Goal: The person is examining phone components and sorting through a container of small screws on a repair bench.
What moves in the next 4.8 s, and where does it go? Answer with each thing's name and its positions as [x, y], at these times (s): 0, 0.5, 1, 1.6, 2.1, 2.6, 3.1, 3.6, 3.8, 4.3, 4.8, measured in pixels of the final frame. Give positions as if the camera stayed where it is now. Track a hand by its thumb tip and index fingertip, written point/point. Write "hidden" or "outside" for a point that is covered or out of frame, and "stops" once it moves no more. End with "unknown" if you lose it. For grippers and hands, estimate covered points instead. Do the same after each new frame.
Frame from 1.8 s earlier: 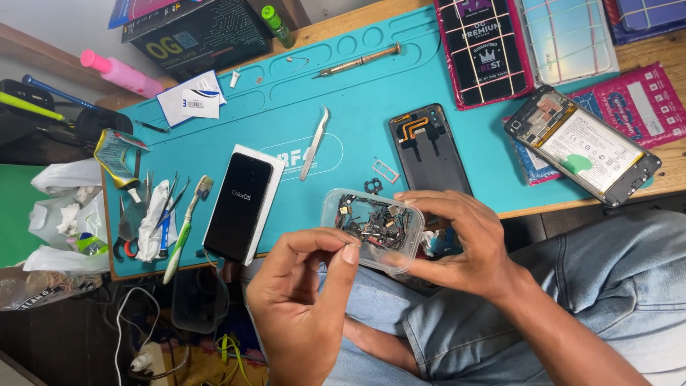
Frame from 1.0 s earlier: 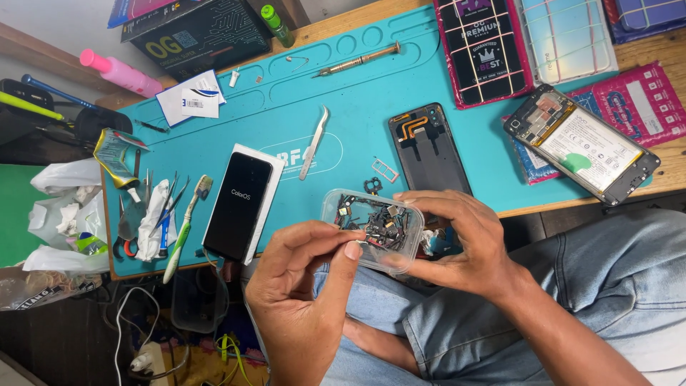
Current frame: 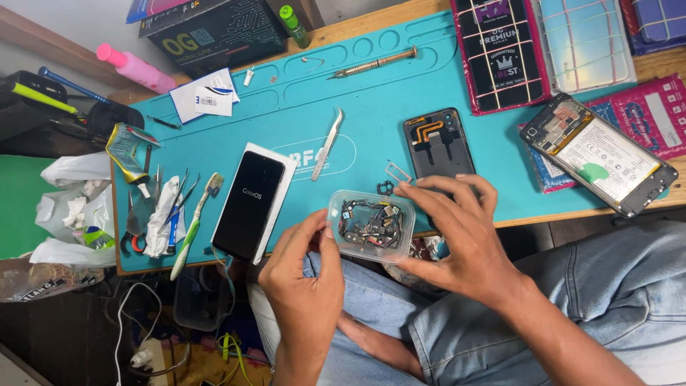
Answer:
clear plastic container of small phone parts: [371, 225] [363, 223] [369, 242] [417, 252] [410, 253] [413, 255] [408, 260] [410, 262] stops
left hand: [322, 229]/[326, 212] [345, 231]/[342, 210] [325, 237]/[342, 210] [409, 264]/[409, 233] [444, 281]/[418, 236] [457, 285]/[433, 241] [450, 279]/[418, 233] [444, 278]/[415, 236] [442, 274]/[414, 230] [421, 269]/[411, 238] [413, 269]/[419, 249]
right hand: [382, 260]/[402, 187] [370, 269]/[386, 206] [381, 306]/[402, 219] [444, 240]/[407, 225] [441, 252]/[411, 230] [447, 255]/[408, 219] [443, 257]/[406, 227] [443, 257]/[402, 225] [444, 257]/[404, 222] [443, 257]/[401, 222] [447, 260]/[399, 216]

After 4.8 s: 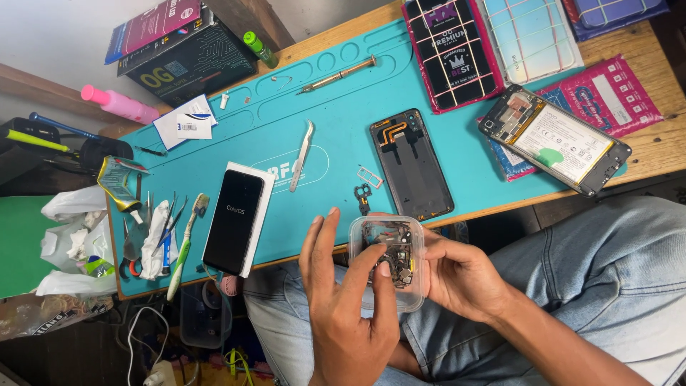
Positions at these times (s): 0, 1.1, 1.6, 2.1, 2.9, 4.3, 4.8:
left hand: [379, 265]/[385, 246] [372, 250]/[374, 233] [368, 246]/[368, 246] [365, 243]/[366, 244] [357, 266]/[363, 254] [373, 260]/[370, 231] [348, 264]/[369, 238]

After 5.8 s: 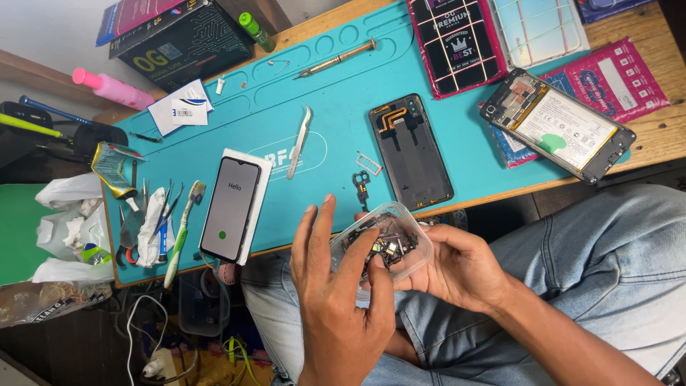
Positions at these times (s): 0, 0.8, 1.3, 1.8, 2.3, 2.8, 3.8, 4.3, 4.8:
clear plastic container of small phone parts: [382, 247] [384, 248] [381, 246] [313, 207] [319, 201] [319, 201] [318, 207] [372, 265] [390, 246]
left hand: [371, 261]/[379, 231] [376, 259]/[388, 228] [402, 272]/[372, 238] [341, 222]/[290, 204] [234, 261]/[191, 247] [229, 270]/[190, 251] [326, 239]/[281, 215] [353, 312]/[336, 273] [286, 292]/[264, 262]
right hand: [417, 229]/[363, 222] [416, 231]/[364, 224] [421, 227]/[370, 225] [404, 232]/[368, 281] [544, 187]/[516, 173] [554, 163]/[522, 158] [506, 177]/[499, 175] [380, 304]/[391, 220] [385, 283]/[401, 209]

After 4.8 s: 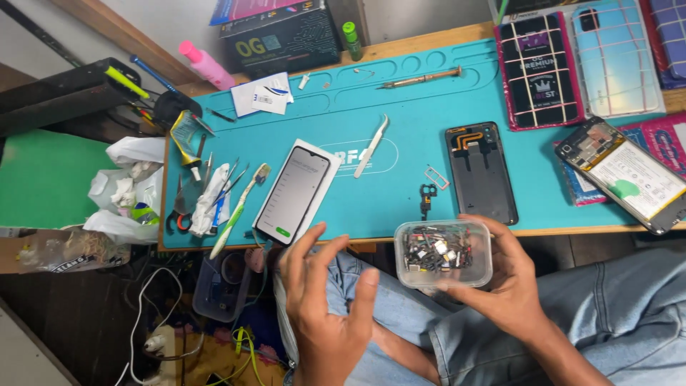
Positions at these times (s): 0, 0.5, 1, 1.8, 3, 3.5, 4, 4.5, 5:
clear plastic container of small phone parts: [443, 255] [486, 238] [498, 237] [495, 236] stops
left hand: [368, 271]/[346, 240] [298, 244]/[259, 218] [315, 238]/[281, 211] [327, 238]/[289, 210] [301, 257]/[265, 232] [304, 257]/[268, 231] [309, 250]/[267, 223] [318, 239]/[273, 210] [317, 237]/[267, 211]
right hand: [439, 288]/[465, 221] [469, 267]/[508, 211] [478, 262]/[526, 208] [474, 263]/[519, 208] [470, 260]/[513, 208] [467, 261]/[510, 207] [470, 260]/[511, 208] stops

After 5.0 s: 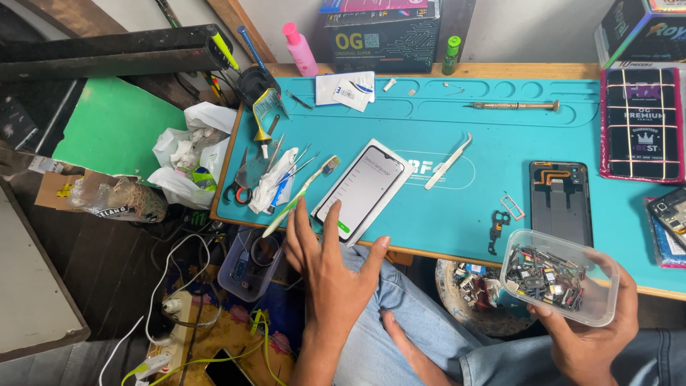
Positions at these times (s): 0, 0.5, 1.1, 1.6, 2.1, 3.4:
left hand: [385, 241]/[340, 204] [370, 243]/[333, 212] [406, 244]/[373, 204] [394, 246]/[355, 209] [387, 244]/[349, 207] [391, 244]/[357, 206]

